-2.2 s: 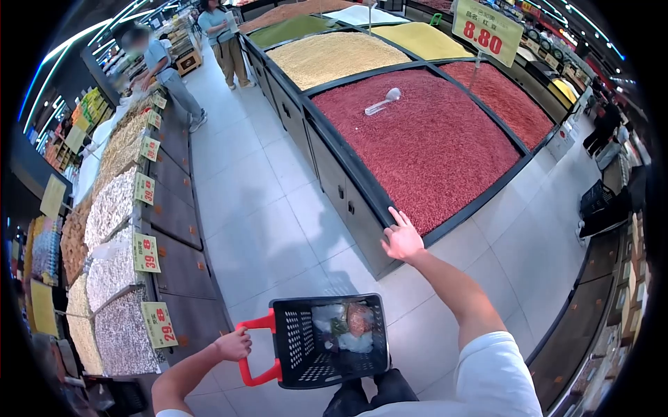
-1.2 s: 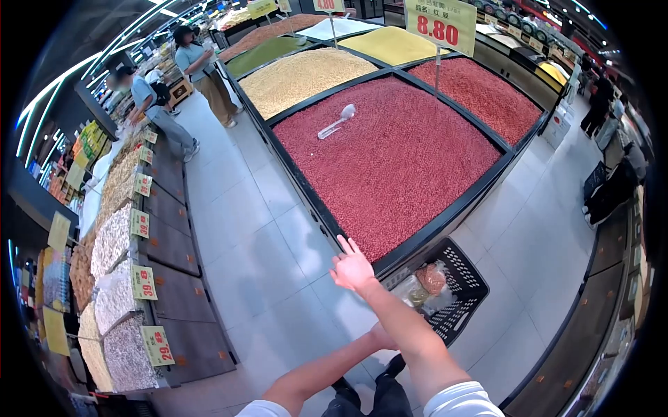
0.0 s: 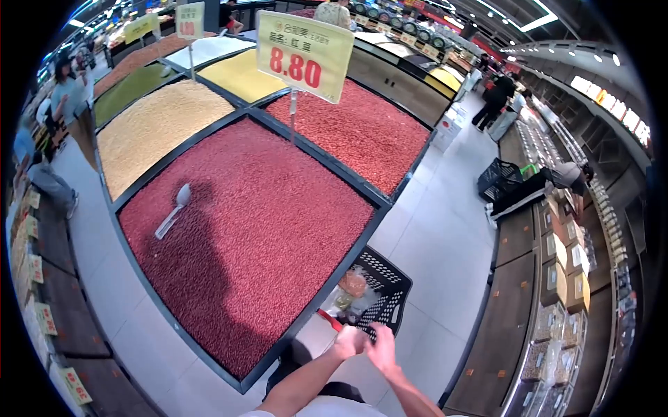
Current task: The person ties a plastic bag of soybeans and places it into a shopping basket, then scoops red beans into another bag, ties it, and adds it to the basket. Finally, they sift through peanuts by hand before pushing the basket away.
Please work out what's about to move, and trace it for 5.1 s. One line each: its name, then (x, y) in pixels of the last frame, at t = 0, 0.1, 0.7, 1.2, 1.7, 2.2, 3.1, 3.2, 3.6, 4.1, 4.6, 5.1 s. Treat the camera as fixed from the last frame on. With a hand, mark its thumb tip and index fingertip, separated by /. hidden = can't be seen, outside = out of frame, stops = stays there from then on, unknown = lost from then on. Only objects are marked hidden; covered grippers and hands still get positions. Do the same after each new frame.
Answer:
black shopping basket with red handle: (367, 294) (370, 291) (392, 261) (417, 233) (428, 203) (431, 188) (424, 142) stops
handful of red-skinned peanuts: hidden hidden hidden hidden hidden hidden (381, 132) (377, 134) (375, 126) (380, 103) (381, 105) (377, 110)
left hand: (359, 345)/(357, 344) (363, 336)/(361, 337) (384, 303)/(380, 304) (405, 266)/(402, 267) (425, 230)/(422, 231) (435, 175)/(432, 174) (359, 139)/(348, 140) (357, 141)/(348, 142) (358, 123)/(355, 125) (366, 100)/(368, 98) (366, 101)/(365, 102) (366, 110)/(359, 109)
right hand: (368, 339)/(372, 325) (374, 352)/(379, 339) (389, 308)/(393, 307) (412, 272)/(416, 273) (429, 238)/(433, 239) (440, 216)/(440, 211) (391, 114)/(387, 114) (388, 118)/(383, 118) (384, 116)/(375, 120) (388, 98)/(374, 101) (389, 99)/(377, 102) (389, 104)/(383, 107)

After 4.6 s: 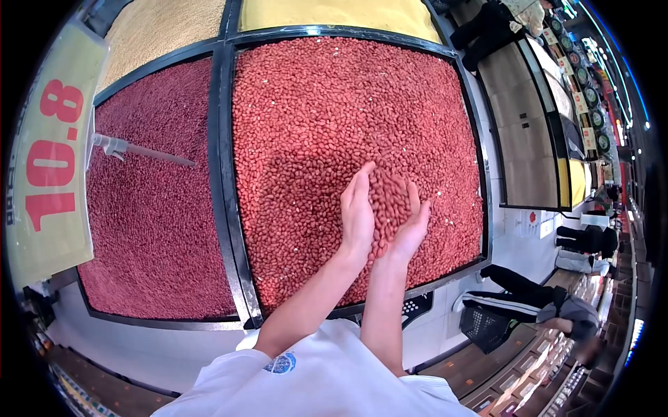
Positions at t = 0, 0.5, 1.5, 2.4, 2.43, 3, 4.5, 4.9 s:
handful of red-skinned peanuts: (387, 206) (374, 205) (380, 190) (373, 183) (373, 183) (369, 179) (369, 216) (357, 227)
left hand: (361, 172)/(373, 164) (343, 189)/(341, 171) (355, 164)/(365, 159) (346, 175)/(342, 148) (335, 172)/(329, 145) (313, 137)/(305, 126) (334, 218)/(330, 195) (309, 222)/(300, 200)
right hand: (431, 201)/(408, 179) (430, 202)/(422, 189) (418, 196)/(399, 179) (433, 197)/(431, 182) (436, 202)/(436, 186) (436, 200)/(432, 189) (416, 234)/(421, 219) (396, 241)/(405, 227)

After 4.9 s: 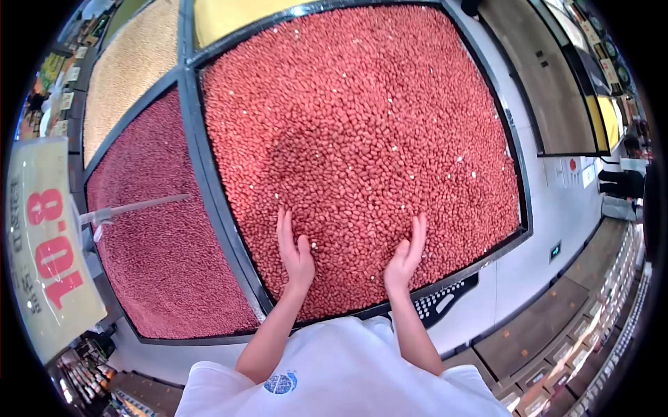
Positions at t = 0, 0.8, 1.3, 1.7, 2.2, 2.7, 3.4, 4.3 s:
handful of red-skinned peanuts: (355, 229) (368, 181) (365, 175) (365, 175) (375, 154) (371, 183) (356, 226) (360, 218)
left hand: (302, 233)/(289, 211) (320, 166)/(339, 149) (330, 174)/(322, 145) (267, 183)/(258, 168) (331, 141)/(331, 127) (325, 174)/(319, 145) (335, 232)/(314, 209) (351, 242)/(338, 207)
right hand: (405, 238)/(416, 218) (438, 171)/(408, 146) (431, 170)/(431, 152) (454, 205)/(459, 194) (437, 160)/(417, 140) (442, 174)/(438, 149) (382, 236)/(403, 218) (394, 223)/(402, 199)

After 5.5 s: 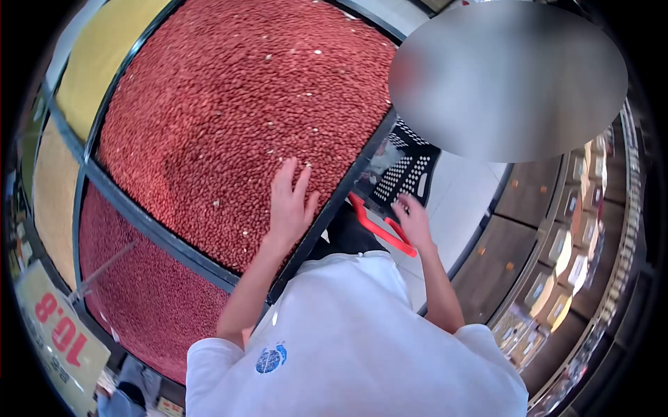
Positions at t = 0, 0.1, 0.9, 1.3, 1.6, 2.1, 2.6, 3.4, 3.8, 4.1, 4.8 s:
black shopping basket with red handle: (397, 172) (400, 172) (440, 163) (467, 120) (482, 90) (506, 70) (520, 76) (530, 111) (529, 127) (526, 143) (515, 167)
left hand: (315, 193)/(307, 167) (344, 206)/(342, 181) (350, 199)/(353, 172) (356, 204)/(351, 175) (438, 112)/(446, 89) (460, 77)/(456, 70) (449, 76)/(444, 70) (443, 48)/(435, 44) (532, 58)/(532, 57) (538, 122)/(536, 123) (541, 147)/(540, 146)
right hand: (392, 208)/(397, 198) (385, 244)/(392, 232) (404, 216)/(409, 211) (438, 159)/(444, 158) (465, 126)/(469, 127) (493, 89)/(498, 94) (501, 64)/(502, 71) (521, 71)/(521, 76) (529, 87)/(528, 91) (537, 104)/(536, 109) (517, 147)/(514, 149)

